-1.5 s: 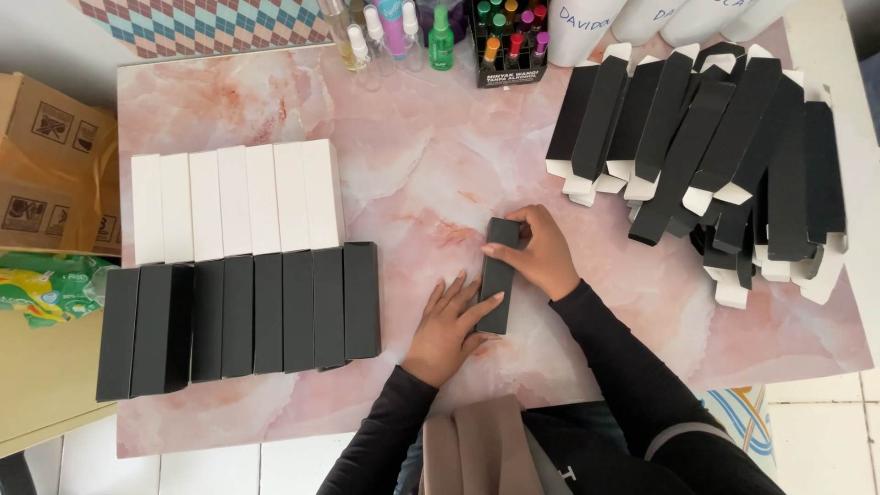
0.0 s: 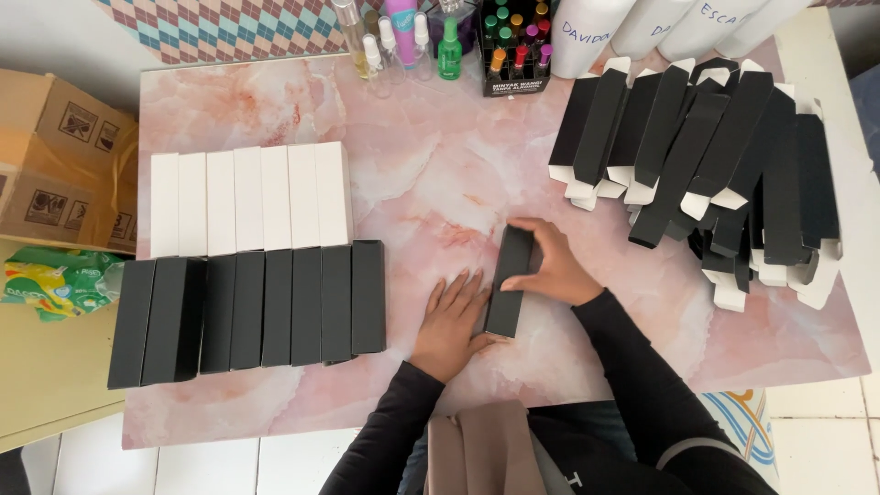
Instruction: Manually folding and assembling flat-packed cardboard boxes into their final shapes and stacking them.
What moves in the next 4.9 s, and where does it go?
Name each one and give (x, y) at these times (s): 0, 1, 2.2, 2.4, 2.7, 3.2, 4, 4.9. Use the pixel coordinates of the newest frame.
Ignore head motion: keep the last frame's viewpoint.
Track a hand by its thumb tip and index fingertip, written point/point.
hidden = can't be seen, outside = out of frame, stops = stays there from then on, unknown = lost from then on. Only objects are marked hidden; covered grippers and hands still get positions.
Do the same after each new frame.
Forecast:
closed black cardboard box: (509, 282) (508, 288) (226, 320) (206, 318) (199, 318) stops
left hand: (499, 339)/(490, 286) (496, 346)/(502, 322) (222, 392)/(201, 387) (203, 385)/(181, 382) (198, 377)/(175, 375) (310, 381)/(290, 364) (317, 357)/(323, 324) (499, 338)/(541, 310)
right hand: (500, 287)/(512, 221) (514, 242)/(520, 229) (233, 285)/(219, 264) (209, 282)/(192, 261) (200, 280)/(183, 261) (296, 239)/(288, 226) (340, 278)/(340, 248) (501, 324)/(508, 341)

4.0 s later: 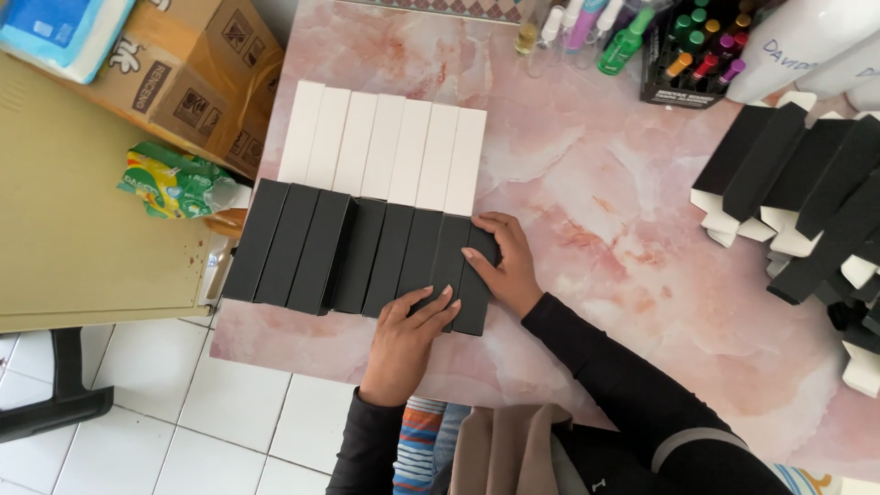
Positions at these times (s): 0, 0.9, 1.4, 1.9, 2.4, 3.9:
black cardboard box with white-lined flaps: outside outside outside outside (711, 244) (594, 288)
left hand: (429, 319)/(445, 289) (616, 351)/(676, 335) (840, 321)/outside outside (808, 273)/(797, 208) (639, 341)/(630, 261)
right hand: (466, 248)/(474, 217) (620, 338)/(623, 356) (846, 300)/(856, 288) outside (793, 317)/(813, 300) (630, 298)/(644, 303)

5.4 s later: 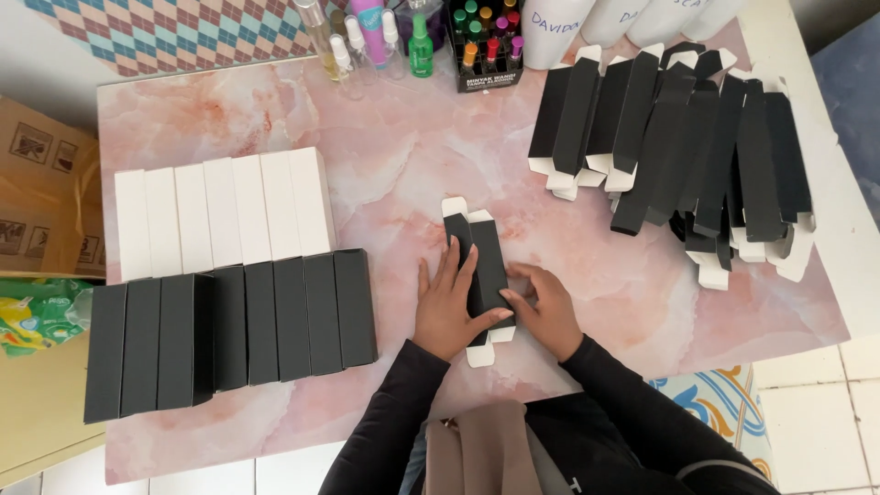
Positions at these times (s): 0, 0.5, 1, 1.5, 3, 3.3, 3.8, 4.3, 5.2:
black cardboard box with white-lined flaps: (480, 275) (463, 285) (481, 302) (482, 306) (482, 325) (481, 327) (488, 329) (480, 292) (473, 288)
left hand: (511, 315)/(474, 246) (461, 276)/(445, 235) (477, 288)/(442, 238) (473, 291)/(445, 251) (465, 275)/(461, 271) (463, 275)/(458, 271) (467, 277)/(461, 272) (479, 288)/(439, 243) (479, 303)/(469, 266)
right hand: (502, 293)/(509, 268) (474, 300)/(468, 288) (489, 264)/(490, 248) (475, 275)/(485, 251) (469, 271)/(473, 270) (485, 263)/(473, 257) (487, 283)/(488, 263) (495, 258)/(502, 258) (495, 302)/(505, 256)

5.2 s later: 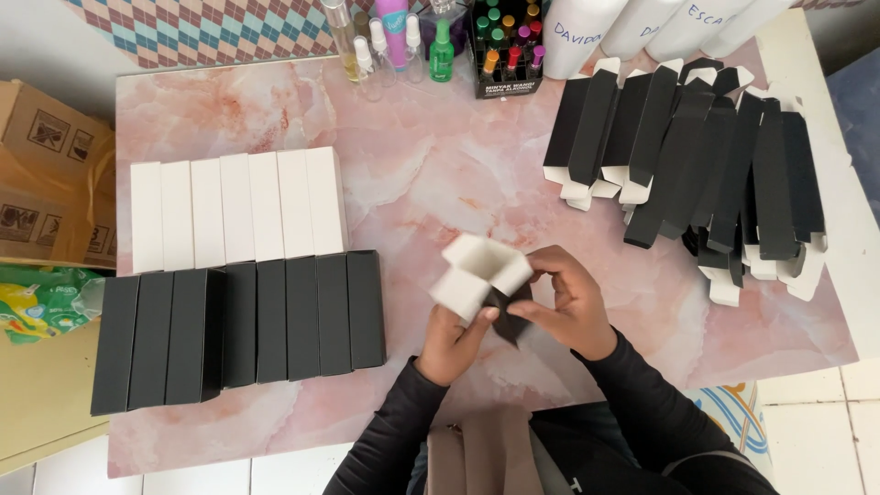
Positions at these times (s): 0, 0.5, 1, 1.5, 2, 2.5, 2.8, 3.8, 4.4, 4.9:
black cardboard box with white-lined flaps: (495, 293) (497, 298) (494, 290) (496, 303) (504, 283) (510, 279) (457, 247) (486, 283) (504, 289) (503, 294)
left hand: (496, 308)/(488, 270) (502, 308)/(499, 278) (489, 301)/(470, 290) (478, 292)/(464, 273) (522, 316)/(464, 248) (507, 307)/(499, 269) (441, 262)/(450, 237) (503, 304)/(460, 256) (511, 316)/(499, 279) (508, 318)/(509, 282)
right hand: (513, 307)/(524, 262) (512, 293)/(505, 262) (516, 287)/(515, 285) (520, 284)/(519, 286) (529, 269)/(537, 245) (507, 276)/(541, 214) (514, 281)/(514, 241) (511, 289)/(525, 260) (516, 310)/(511, 284) (508, 318)/(498, 294)

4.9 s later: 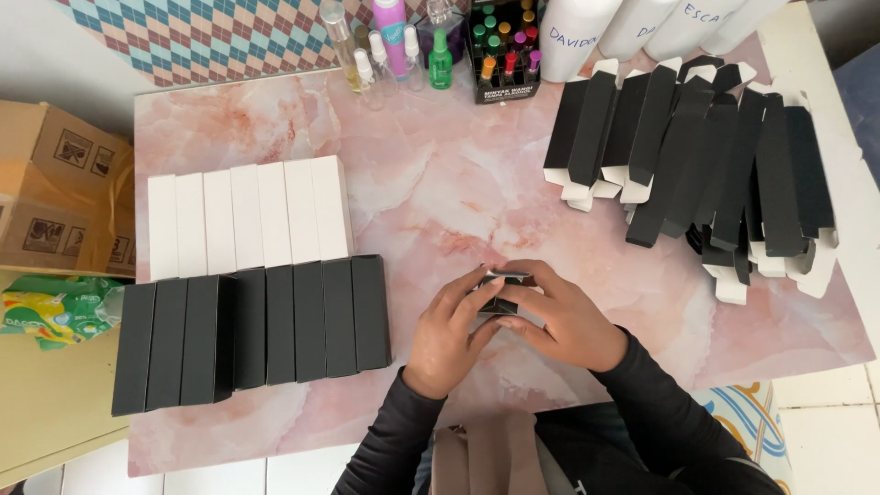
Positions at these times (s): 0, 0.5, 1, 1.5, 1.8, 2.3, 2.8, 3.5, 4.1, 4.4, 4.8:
black cardboard box with white-lined flaps: (499, 293) (503, 290) (500, 289) (505, 304) (502, 303) (497, 304) (499, 306) (502, 284) (483, 282) (486, 285) (499, 277)
left hand: (506, 317)/(505, 280) (509, 310)/(494, 274) (496, 283)/(493, 271) (502, 278)/(499, 274) (503, 276)/(502, 277) (499, 283)/(495, 282) (502, 280)/(488, 281) (527, 304)/(461, 246) (508, 302)/(456, 243) (514, 313)/(475, 252) (488, 283)/(471, 243)
right hand: (504, 316)/(494, 293) (511, 305)/(529, 276) (515, 276)/(537, 263) (520, 280)/(552, 216) (510, 283)/(565, 222) (521, 290)/(529, 274) (519, 278)/(536, 279) (474, 304)/(501, 242) (494, 312)/(483, 258) (496, 305)/(489, 274) (535, 272)/(516, 257)

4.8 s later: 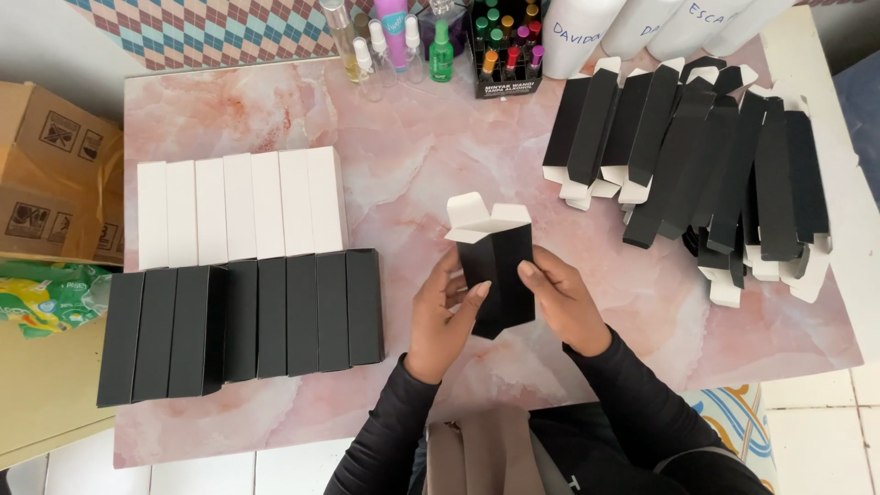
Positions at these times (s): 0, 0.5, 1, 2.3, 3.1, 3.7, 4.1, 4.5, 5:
black cardboard box with white-lined flaps: (496, 275) (495, 281) (458, 257) (484, 293) (486, 292) (470, 281) (484, 273) (461, 287) (472, 292)
left hand: (485, 282)/(468, 240) (498, 312)/(474, 271) (412, 261)/(481, 262) (487, 316)/(485, 278) (489, 315)/(472, 298) (444, 295)/(430, 280) (425, 297)/(406, 284) (459, 302)/(439, 275) (473, 306)/(455, 277)
right hand: (533, 271)/(513, 255) (506, 306)/(509, 265) (480, 313)/(507, 268) (501, 312)/(492, 283) (507, 312)/(497, 303) (488, 350)/(491, 325) (473, 298)/(464, 295) (492, 344)/(497, 318) (487, 298)/(481, 289)

